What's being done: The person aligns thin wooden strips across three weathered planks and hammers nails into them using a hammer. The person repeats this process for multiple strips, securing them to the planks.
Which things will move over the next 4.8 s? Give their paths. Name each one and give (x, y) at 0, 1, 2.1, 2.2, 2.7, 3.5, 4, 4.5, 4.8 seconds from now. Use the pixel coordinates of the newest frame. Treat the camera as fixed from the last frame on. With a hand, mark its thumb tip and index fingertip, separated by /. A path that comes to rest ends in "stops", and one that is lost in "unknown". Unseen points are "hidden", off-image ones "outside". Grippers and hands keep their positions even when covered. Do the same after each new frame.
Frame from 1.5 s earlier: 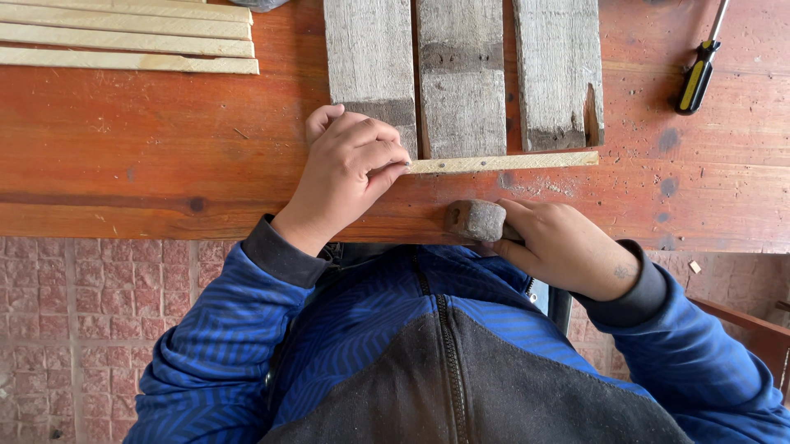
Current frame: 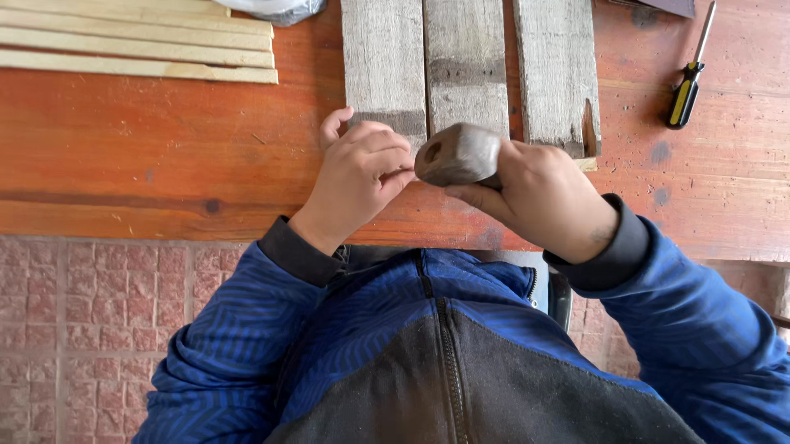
small sledge hammer: (467, 160) (449, 165) (516, 176) (515, 177) (485, 172) (457, 157) (550, 155) (442, 160) (567, 119)
thin pale wooden strip with nails: (585, 164) (578, 165) (459, 171) (459, 171) (428, 172) (403, 174) (458, 173) (553, 170) (463, 172)
left hand: (414, 168)/(406, 174) (408, 168)/(402, 173) (366, 156)/(377, 171) (372, 176)/(378, 178) (387, 181)/(378, 180) (380, 184)/(372, 182) (377, 182)/(373, 183) stops
right hand: (450, 194)/(485, 167) (441, 194)/(476, 172) (507, 197)/(537, 191) (506, 198)/(535, 191) (474, 201)/(511, 184) (439, 188)/(483, 175) (510, 199)/(536, 171) (427, 186)/(466, 168) (523, 173)/(546, 140)

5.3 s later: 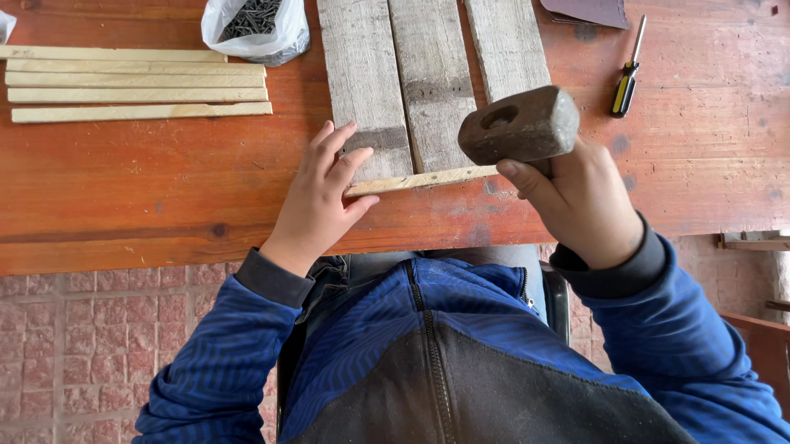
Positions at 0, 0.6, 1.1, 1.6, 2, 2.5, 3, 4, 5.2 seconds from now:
small sledge hammer: (521, 133) (552, 144) (557, 148) (540, 154) (470, 168) (553, 134) (597, 109) (471, 166) (657, 109)
weathered plank with dark band near end: (363, 76) (385, 68) (384, 82) (379, 83) (372, 91) (373, 87) (373, 88) (368, 86) (364, 70)
weathered plank with notched end: (510, 55) (510, 55) (510, 55) (510, 55) (510, 55) (510, 55) (510, 55) (510, 55) (514, 29)
thin pale wooden strip with nails: (451, 175) (453, 164) (459, 177) (455, 175) (512, 160) (453, 174) (456, 173) (417, 181) (447, 172)
left hand: (377, 199)/(370, 155) (378, 180)/(378, 159) (374, 173)/(351, 136) (371, 178)/(364, 151) (369, 178)/(364, 154) (370, 180)/(368, 173) (369, 184)/(363, 178) (374, 185)/(386, 144) (316, 72)/(315, 64)
right hand: (508, 162)/(520, 170) (539, 164)/(542, 182) (545, 164)/(539, 188) (530, 171)/(528, 198) (466, 189)/(494, 184) (537, 160)/(549, 166) (574, 126)/(594, 132) (472, 184)/(502, 180) (501, 87)/(542, 35)

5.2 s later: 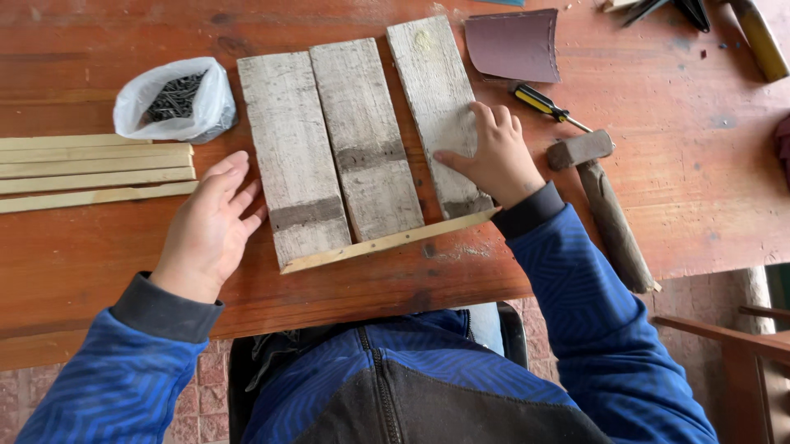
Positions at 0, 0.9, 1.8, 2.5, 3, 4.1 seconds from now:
weathered plank with dark band near end: (291, 154) (281, 159) (285, 161) (277, 142) (272, 131) (298, 119)
weathered plank with dark band across middle: (364, 139) (358, 158) (364, 152) (364, 126) (375, 122) (382, 102)
weathered plank with notched end: (438, 111) (417, 131) (418, 115) (463, 47) (443, 154) (443, 154)
thin pale wooden strip with nails: (390, 241) (380, 264) (399, 261) (393, 246) (390, 248) (418, 210)
left hand: (236, 168)/(243, 149) (239, 139)/(245, 134) (227, 141)/(278, 140) (195, 124)/(273, 111) (210, 119)/(260, 96) (256, 74)/(261, 62)
right hand: (436, 158)/(475, 105) (442, 136)/(440, 121) (446, 105)/(424, 92) (494, 34)/(495, 27) (408, 59)/(377, 80) (394, 61)/(372, 39)

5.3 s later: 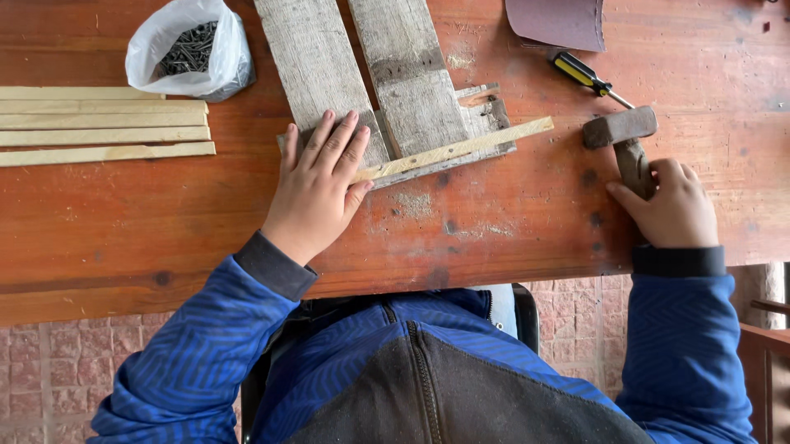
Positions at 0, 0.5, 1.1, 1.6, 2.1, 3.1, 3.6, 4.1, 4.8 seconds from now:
small sledge hammer: (630, 153) (663, 162) (424, 153) (434, 140) (393, 162) (569, 101) (398, 151) (485, 109) (536, 185)
thin pale wooden strip with nails: (444, 153) (443, 156) (498, 141) (416, 164) (455, 156) (430, 157) (465, 151) (426, 160) (465, 146)
left hand: (370, 183)/(367, 131) (363, 176)/(365, 130) (350, 173)/(349, 122) (348, 177)/(345, 123) (345, 183)/(333, 120) (337, 227)/(337, 179) (330, 238)/(335, 182) (324, 230)/(333, 182) (343, 187)/(347, 174)
right hand: (614, 184)/(648, 175) (649, 184)/(647, 175) (434, 188)/(462, 161) (437, 184)/(470, 145) (412, 184)/(439, 161) (532, 104)/(573, 64) (419, 186)/(436, 158) (472, 145)/(497, 102) (538, 205)/(562, 180)

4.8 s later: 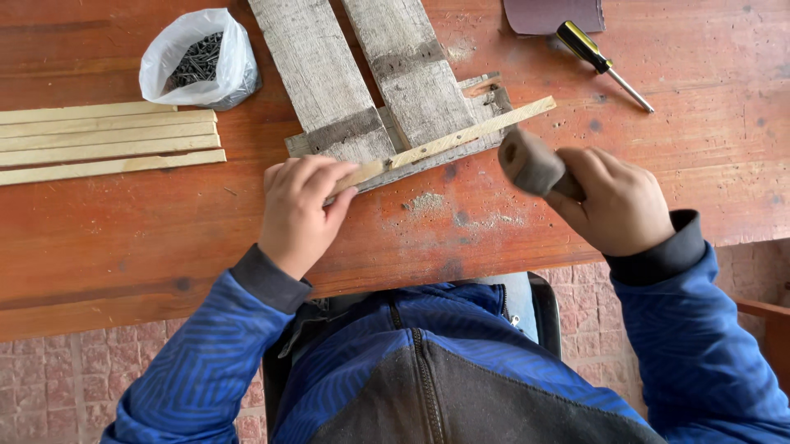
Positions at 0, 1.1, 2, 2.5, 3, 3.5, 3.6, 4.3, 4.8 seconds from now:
small sledge hammer: (541, 168) (543, 191) (618, 166) stops
thin pale wooden strip with nails: (463, 136) (463, 136) (463, 136) (459, 134) (450, 146) stops
short broken piece of wooden strip: (355, 176) (276, 194) (274, 192) (259, 196) stops
left hand: (349, 183)/(352, 170) (267, 206)/(275, 183) (273, 204)/(279, 178) (381, 178)/(383, 143) (374, 178)/(377, 161) stops
right hand: (545, 189)/(567, 161) (530, 207)/(529, 180) (501, 182)/(498, 159) (433, 154)/(435, 125) (424, 164)/(425, 149) (432, 156)/(431, 139) (445, 146)/(444, 131) (452, 145)/(454, 128) (456, 154)/(456, 131)

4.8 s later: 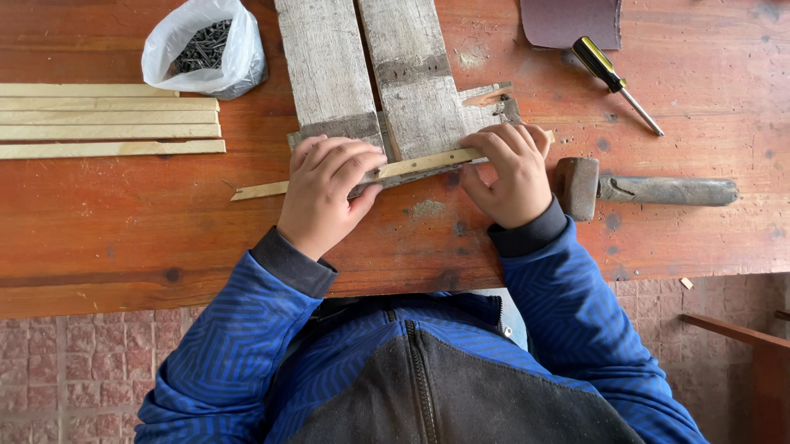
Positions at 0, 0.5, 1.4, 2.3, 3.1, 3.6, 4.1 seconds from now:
weathered plank with dark band near end: (328, 72) (327, 68) (324, 66) (323, 67) (323, 67) (324, 61) (319, 47)
weathered plank with dark band across middle: (411, 64) (411, 62) (399, 51) (402, 56) stops
left hand: (377, 180)/(382, 161) (378, 178)/(381, 159) (372, 187)/(375, 138) (372, 187)/(373, 138) (375, 186)/(373, 138) (369, 188)/(357, 140) (351, 166)/(345, 139)
right hand: (462, 165)/(464, 142) (459, 165)/(464, 144) (370, 182)/(378, 166) (374, 181)/(375, 155) (408, 180)/(409, 159) (631, 227)/(631, 175) (613, 207)/(607, 170)

